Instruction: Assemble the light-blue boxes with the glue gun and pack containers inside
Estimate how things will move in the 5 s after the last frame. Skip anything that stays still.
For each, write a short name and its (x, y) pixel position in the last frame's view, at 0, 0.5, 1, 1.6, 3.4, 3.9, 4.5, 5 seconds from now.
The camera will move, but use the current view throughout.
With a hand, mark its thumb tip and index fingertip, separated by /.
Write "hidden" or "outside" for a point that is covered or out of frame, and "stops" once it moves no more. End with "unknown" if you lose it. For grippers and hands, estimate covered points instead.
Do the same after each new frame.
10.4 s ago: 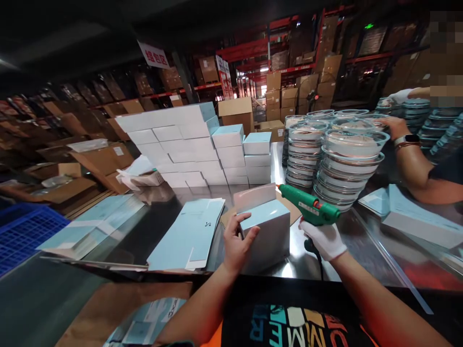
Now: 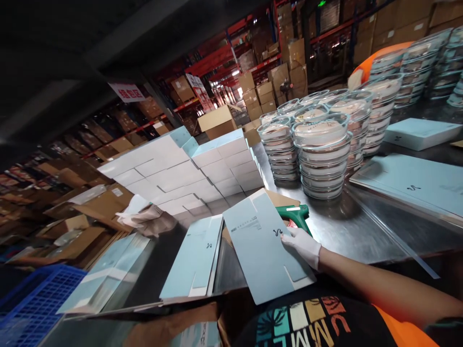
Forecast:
green hot glue gun: (297, 214) (297, 214) (297, 214) hidden (267, 226) (288, 194) hidden hidden
light-blue cardboard box: (266, 245) (258, 237) (273, 248) (256, 250) (245, 245) (241, 246) (256, 253) (255, 247)

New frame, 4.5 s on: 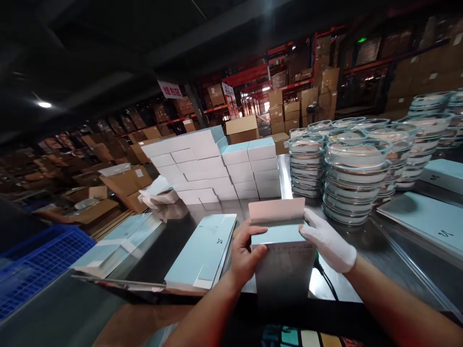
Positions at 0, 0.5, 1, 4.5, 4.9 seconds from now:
green hot glue gun: hidden hidden (307, 231) (315, 219) (280, 221)
light-blue cardboard box: (282, 258) (283, 252) (244, 196) (272, 247) (272, 250)
left hand: (266, 244)/(264, 232) (272, 251)/(273, 229) (234, 226)/(216, 207) (261, 243)/(254, 233) (253, 237)/(250, 228)
right hand: (291, 223)/(283, 209) (289, 247)/(280, 228) (364, 157)/(367, 148) (305, 234)/(310, 238) (308, 214)/(310, 223)

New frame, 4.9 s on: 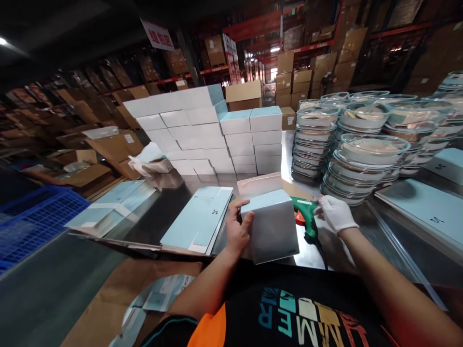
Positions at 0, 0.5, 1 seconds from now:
left hand: (252, 211)/(248, 203) (260, 221)/(252, 208) (264, 231)/(266, 223)
right hand: (310, 193)/(310, 202) (285, 222)/(286, 205) (288, 232)/(285, 208)

